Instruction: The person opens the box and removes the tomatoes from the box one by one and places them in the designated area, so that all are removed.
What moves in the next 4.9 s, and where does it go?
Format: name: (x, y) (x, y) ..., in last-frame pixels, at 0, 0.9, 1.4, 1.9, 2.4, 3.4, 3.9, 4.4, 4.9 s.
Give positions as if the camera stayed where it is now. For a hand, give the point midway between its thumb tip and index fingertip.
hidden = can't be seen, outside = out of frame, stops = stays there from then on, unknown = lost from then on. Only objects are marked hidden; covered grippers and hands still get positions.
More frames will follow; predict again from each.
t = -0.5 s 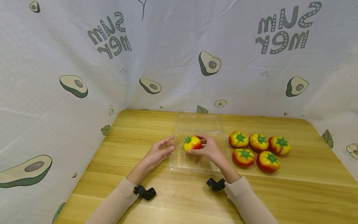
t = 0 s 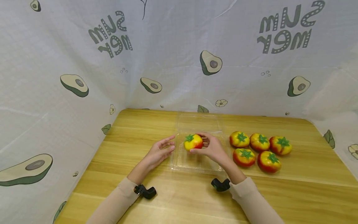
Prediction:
yellow-red tomato with green stem: (193, 143) (199, 145) (206, 147) (213, 149) (221, 150) (242, 147) (257, 146) (270, 146) (280, 146)
right hand: (200, 142) (207, 144) (213, 147) (221, 148) (230, 149) (251, 148) (268, 146) (282, 146) (293, 146)

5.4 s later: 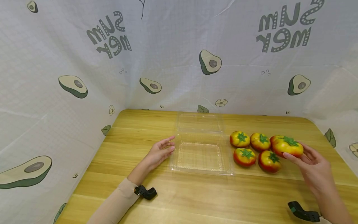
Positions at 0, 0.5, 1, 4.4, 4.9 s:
yellow-red tomato with green stem: (288, 148) (290, 150) (294, 153) hidden hidden
right hand: (300, 149) (304, 151) (306, 154) unknown

